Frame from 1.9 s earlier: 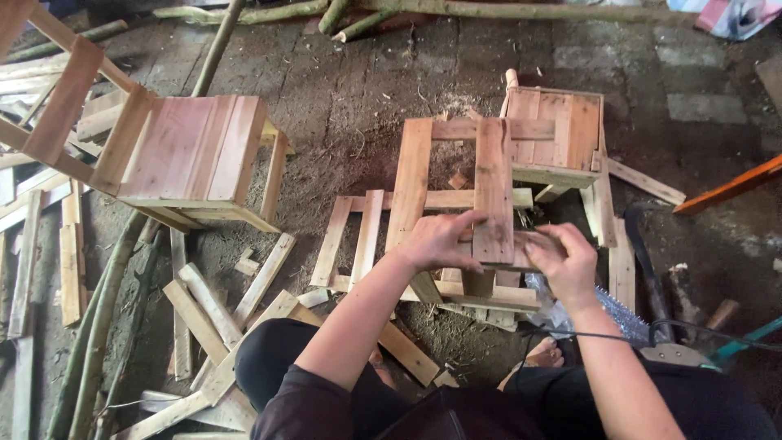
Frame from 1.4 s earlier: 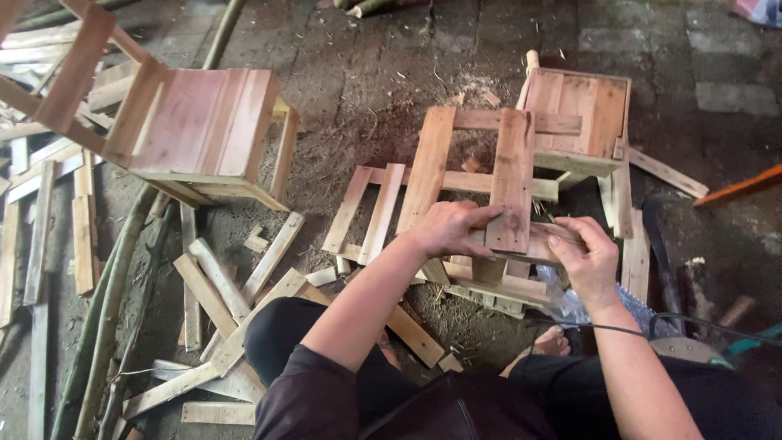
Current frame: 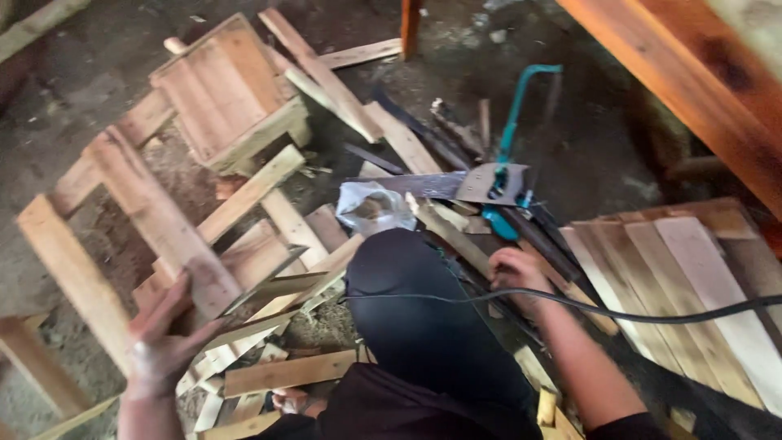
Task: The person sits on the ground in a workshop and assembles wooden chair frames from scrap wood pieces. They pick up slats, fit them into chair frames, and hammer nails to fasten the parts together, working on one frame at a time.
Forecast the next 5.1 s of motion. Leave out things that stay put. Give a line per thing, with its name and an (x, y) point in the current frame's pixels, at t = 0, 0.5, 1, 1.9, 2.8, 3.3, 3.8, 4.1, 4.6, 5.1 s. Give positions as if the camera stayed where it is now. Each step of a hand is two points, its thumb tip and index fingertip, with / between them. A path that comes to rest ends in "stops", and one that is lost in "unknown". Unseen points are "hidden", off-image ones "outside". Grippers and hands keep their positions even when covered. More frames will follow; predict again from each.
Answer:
partly assembled wooden chair frame: (153, 238) (152, 244) (120, 236) (197, 226) (171, 254) (150, 247) (152, 255) (166, 237) (242, 211) (240, 184)
slatted wooden seat panel: (320, 232) (320, 232) (320, 232) (320, 232) (342, 218) (384, 161) (243, 78) (242, 77) (218, 54) (218, 54)
left hand: (220, 325)/(187, 276) (222, 322)/(188, 278) (187, 324)/(152, 278) (240, 300)/(217, 246) (191, 334)/(175, 273) (179, 310)/(153, 266) (197, 304)/(162, 268) (212, 301)/(180, 252) (242, 285)/(244, 244) (254, 268)/(252, 233)
right hand: (503, 256)/(495, 261) (498, 339)/(500, 344) (530, 313)/(536, 313) (363, 214)/(360, 208) (357, 214)/(378, 216) (395, 152)/(402, 138) (270, 67)/(275, 65) (281, 71)/(311, 97) (359, 250)/(348, 236) (304, 236)/(300, 230)

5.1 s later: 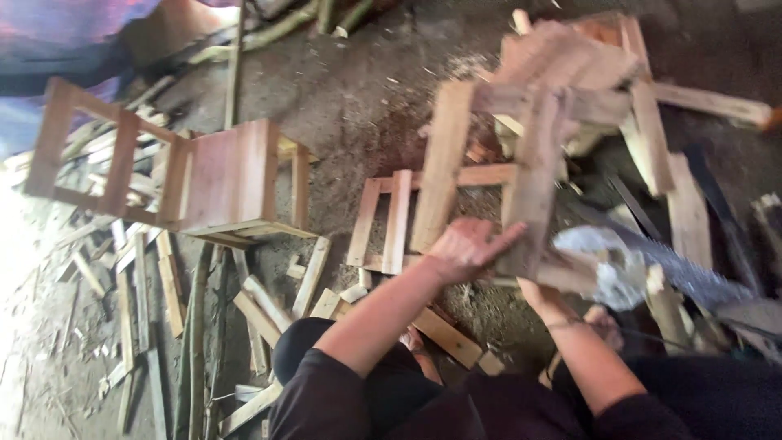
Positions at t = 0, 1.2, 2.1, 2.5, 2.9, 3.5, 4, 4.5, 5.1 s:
left hand: (493, 246)/(527, 225) (490, 229)/(524, 204) (491, 257)/(521, 204) (477, 244)/(475, 189) (428, 219)/(433, 207) (420, 214)/(435, 215) (429, 215)/(437, 216) (426, 215)/(438, 210) (423, 209)/(434, 202)
right hand: (510, 249)/(502, 241) (506, 261)/(517, 281) (526, 258)/(531, 263) (625, 253)/(617, 240) (581, 256)/(587, 238) (587, 237)/(591, 247) (584, 233)/(596, 248) (592, 240)/(594, 249) (591, 234)/(589, 247)

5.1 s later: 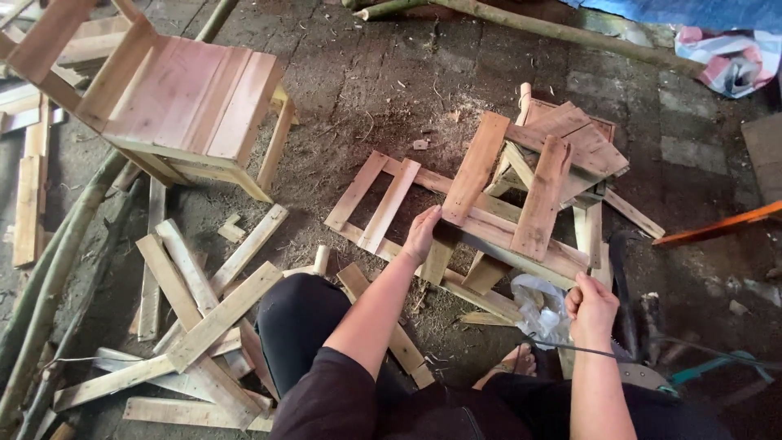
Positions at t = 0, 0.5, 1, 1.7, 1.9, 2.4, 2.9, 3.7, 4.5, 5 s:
partly assembled wooden chair frame: (519, 202) (522, 207) (511, 212) (509, 211) (511, 211) (501, 201) (502, 198) (504, 201) (497, 196) (491, 203)
left hand: (437, 210)/(440, 206) (432, 219)/(439, 215) (426, 229)/(430, 222) (425, 228)/(424, 218) (433, 226)/(431, 215) (440, 218)/(434, 201) (429, 210)/(431, 207) (478, 230)/(491, 224) (521, 260)/(531, 255) (512, 267)/(521, 253)
right hand: (583, 276)/(580, 286) (612, 289)/(605, 289) (606, 283)/(605, 293) (605, 279)/(602, 297) (600, 276)/(598, 296) (569, 276)/(573, 295) (562, 269)/(564, 276) (563, 272)/(565, 279) (583, 290)/(584, 282) (570, 286)/(569, 276)

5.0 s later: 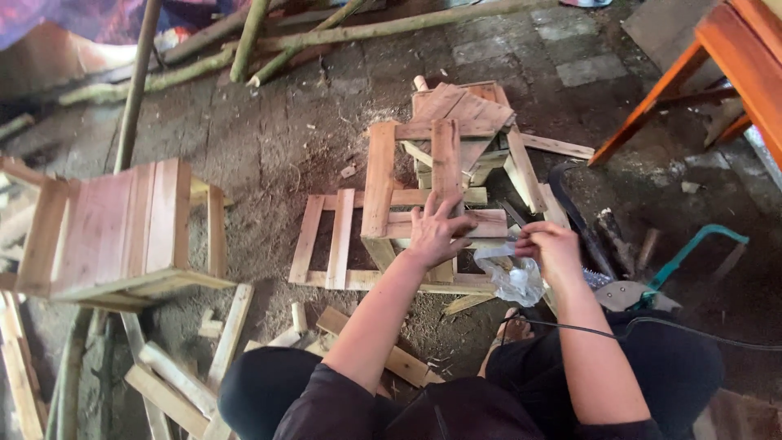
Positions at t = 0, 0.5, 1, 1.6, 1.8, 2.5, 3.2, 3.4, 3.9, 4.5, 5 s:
partly assembled wooden chair frame: (428, 189) (438, 187) (441, 181) stops
left hand: (469, 241)/(473, 225) (444, 223)/(453, 211) (447, 217)/(450, 213) (442, 218)/(442, 217) (437, 221)/(439, 220) (421, 209)/(429, 200) (432, 220)/(431, 219) (434, 225)/(432, 218) (434, 228)/(432, 220) (443, 219)/(442, 215) (446, 225)/(447, 220)
right hand: (530, 237)/(525, 229) (542, 236)/(533, 220) (515, 214)/(525, 210) (455, 215)/(456, 210) (455, 218)/(454, 213) (456, 223)/(456, 216) (461, 218)/(456, 214) (462, 219)/(456, 215) (460, 217)/(454, 215) (456, 221)/(454, 216) (459, 220)/(460, 218)

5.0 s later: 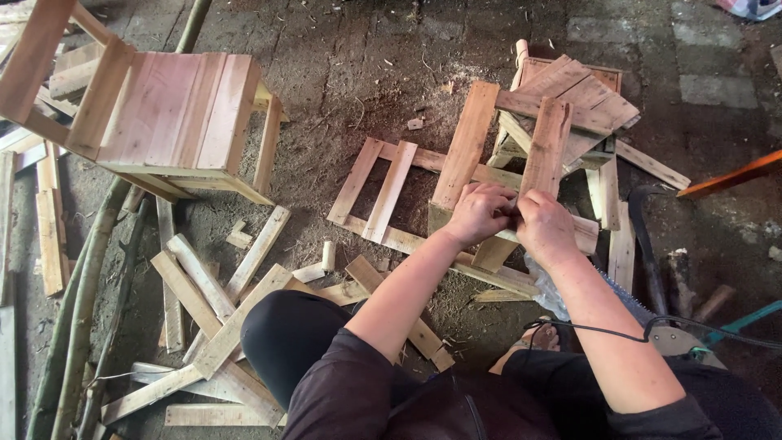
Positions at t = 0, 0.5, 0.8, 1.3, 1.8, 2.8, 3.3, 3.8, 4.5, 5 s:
partly assembled wooden chair frame: (517, 166) (515, 166) (516, 163) (518, 162) (519, 159) (518, 165) (535, 158) (521, 159) stops
claw hammer with dark handle: hidden hidden hidden hidden hidden (598, 423) hidden hidden (570, 209) (553, 205)
left hand: (509, 221)/(511, 216) (507, 219)/(509, 214) (506, 218)/(509, 214) (507, 216)/(509, 214) (508, 212)/(510, 210) (502, 215)/(503, 215) (517, 207)/(521, 205) (514, 207)/(511, 206) (511, 207)/(514, 203) (510, 211)/(516, 201)
right hand: (522, 218)/(524, 217) (517, 217)/(518, 218) (526, 223)/(518, 215) (527, 222)/(518, 216) (527, 221)/(515, 212) (649, 370)/(646, 363) (611, 387)/(595, 412) (690, 381)/(692, 364) (581, 251)/(585, 209) (569, 245)/(569, 206)

